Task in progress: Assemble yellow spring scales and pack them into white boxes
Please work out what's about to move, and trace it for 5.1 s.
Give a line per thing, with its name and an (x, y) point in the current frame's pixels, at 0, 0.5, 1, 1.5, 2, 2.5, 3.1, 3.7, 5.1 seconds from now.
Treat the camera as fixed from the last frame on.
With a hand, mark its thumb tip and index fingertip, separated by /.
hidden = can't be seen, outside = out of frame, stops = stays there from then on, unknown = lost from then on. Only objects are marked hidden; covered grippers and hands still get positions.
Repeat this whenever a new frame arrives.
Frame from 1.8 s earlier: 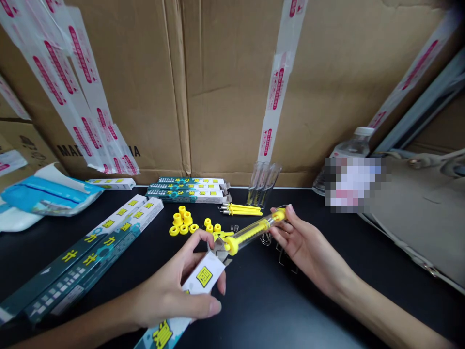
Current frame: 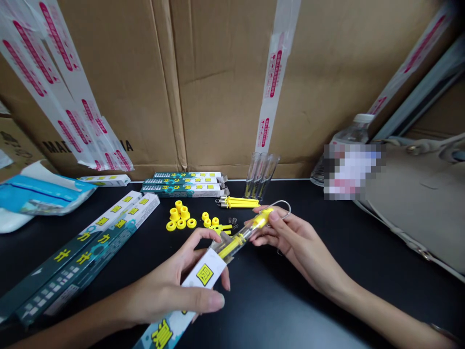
white and teal long box: (183, 302) (182, 300) (184, 303) (189, 307) (189, 308) (192, 311) (192, 302) (192, 304) (195, 309)
assembled yellow spring scale: (240, 238) (234, 242) (239, 239) (235, 241) (234, 246) (229, 258) hidden hidden hidden
left hand: (225, 304)/(221, 244) (226, 287)/(225, 247) (228, 296)/(222, 243) (233, 302)/(222, 245) (232, 302)/(219, 250) (235, 306)/(219, 252) (233, 289)/(222, 258) (233, 291)/(223, 263) (236, 294)/(220, 248)
right hand: (270, 210)/(255, 211) (259, 228)/(244, 210) (251, 232)/(251, 207) (231, 247)/(239, 220) (239, 246)/(230, 229) (232, 257)/(229, 255) (229, 258)/(227, 247) (227, 255)/(225, 239) (227, 260)/(219, 249)

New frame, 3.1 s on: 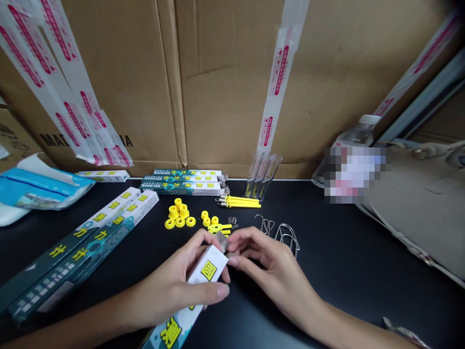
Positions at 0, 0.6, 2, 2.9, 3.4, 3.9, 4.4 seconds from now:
white and teal long box: (189, 302) (188, 304) (191, 310) (191, 310) (176, 299) (215, 243) (227, 218)
left hand: (231, 291)/(220, 258) (231, 293)/(222, 263) (234, 296)/(218, 248) (233, 295)/(220, 249) (216, 254)/(225, 235) (182, 207)/(220, 221) (172, 202)/(206, 201)
right hand: (228, 258)/(226, 247) (226, 255)/(224, 239) (226, 260)/(218, 249) (219, 280)/(217, 269) (238, 261)/(229, 244) (268, 219)/(260, 207) (269, 212)/(262, 218)

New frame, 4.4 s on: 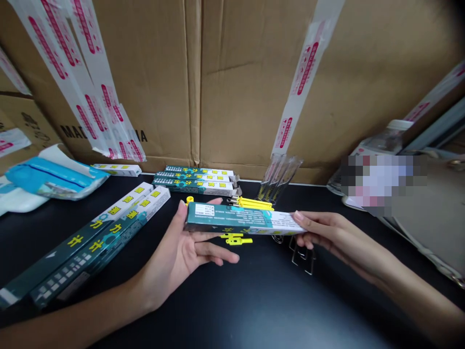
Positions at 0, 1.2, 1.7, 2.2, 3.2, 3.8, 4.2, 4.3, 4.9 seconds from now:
white and teal long box: (243, 220) (154, 208) (102, 216) (90, 219) (106, 221) (91, 235) stops
white and teal long box with loose flap: (84, 238) (84, 238) (93, 236) (99, 234) (121, 225) (98, 255) stops
white and teal long box: (108, 241) (108, 241) (108, 241) (118, 247) (132, 253) (128, 252) stops
left hand: (189, 199)/(221, 201) (144, 236)/(140, 208) (99, 220)/(99, 211) (76, 227)/(81, 207) outside/(136, 244) outside/(118, 276) (196, 311)/(198, 305) (201, 284)/(203, 279) (228, 263)/(237, 238)
right hand: (289, 216)/(278, 222) (294, 234)/(287, 217) (283, 241)/(274, 232) (283, 244)/(274, 234) (285, 245)/(272, 238) (323, 306)/(297, 295) (330, 297)/(313, 285) (326, 292)/(310, 279) (266, 210)/(255, 207)

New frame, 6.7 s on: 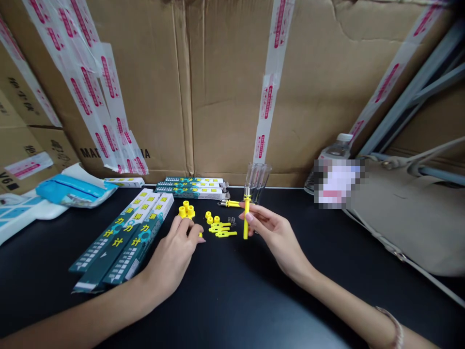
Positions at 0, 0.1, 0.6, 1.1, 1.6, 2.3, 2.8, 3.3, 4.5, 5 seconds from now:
yellow rod with spring: (246, 215) (245, 218) (237, 229) (237, 236) (234, 236) (235, 236) (229, 238) (218, 236) (192, 225) (196, 228)
yellow ring cap: (200, 235) (204, 238) (213, 249) (213, 247) (216, 248) (218, 244) (219, 253) (218, 251) hidden hidden
left hand: (193, 238)/(203, 236) (198, 241)/(208, 242) (224, 254)/(223, 248) (223, 254)/(221, 249) (226, 259)/(220, 248) (223, 246)/(226, 250) (227, 257)/(228, 253) (225, 253)/(223, 255) (197, 217)/(200, 224) (206, 223)/(204, 228)
right hand: (245, 215)/(240, 207) (243, 216)/(238, 210) (234, 230)/(237, 226) (230, 240)/(239, 237) (224, 245)/(235, 239) (225, 239)/(231, 244) (224, 240)/(223, 245) (232, 234)/(228, 230) (249, 222)/(244, 224) (244, 227)/(240, 229)

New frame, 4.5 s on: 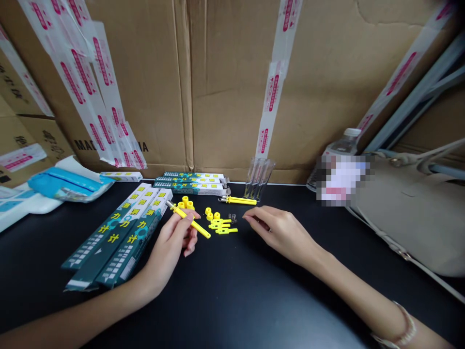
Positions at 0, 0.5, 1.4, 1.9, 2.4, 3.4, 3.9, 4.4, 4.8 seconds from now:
yellow rod with spring: (190, 221) (195, 224) (195, 225) (196, 223) (196, 224) (198, 227) (199, 228) (201, 230) (197, 225)
yellow ring cap: hidden hidden hidden (193, 222) (195, 223) (202, 229) (202, 230) (204, 233) (199, 226)
small metal hook: hidden hidden hidden hidden (255, 216) (246, 219) (228, 238) (225, 245) (225, 240)
left hand: (196, 213)/(199, 219) (206, 219)/(203, 225) (201, 212)/(202, 225) (215, 226)/(204, 226) (214, 228)/(205, 226) (219, 230)/(214, 233) (220, 230)/(213, 231) (222, 232)/(213, 236) (218, 225)/(213, 236)
right hand: (250, 219)/(245, 220) (245, 223)/(241, 226) (260, 207)/(257, 211) (264, 215)/(256, 215) (253, 214)/(257, 216) (246, 212)/(247, 228) (226, 235)/(227, 247) (226, 243)/(227, 249) (226, 241)/(221, 233)

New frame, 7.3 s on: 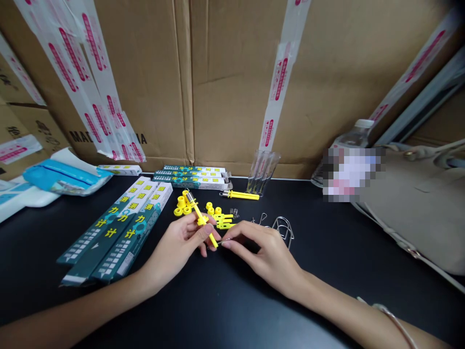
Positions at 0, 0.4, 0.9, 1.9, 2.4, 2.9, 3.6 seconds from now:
yellow rod with spring: (202, 221) (204, 220) (202, 224) (210, 231) (209, 230) (219, 238) (218, 242)
small metal hook: (220, 242) (220, 247) (219, 249) (212, 256) (214, 263) (225, 253) (227, 246)
left hand: (220, 223)/(216, 226) (222, 225)/(214, 229) (219, 227)/(211, 229) (229, 231)/(224, 229) (225, 233)/(211, 217) (227, 239)/(226, 229) (211, 243)/(228, 247)
right hand: (225, 243)/(223, 245) (223, 253)/(223, 247) (226, 250)/(224, 249) (224, 260)/(228, 262) (234, 260)/(226, 261) (241, 250)/(232, 254) (236, 247)/(234, 252)

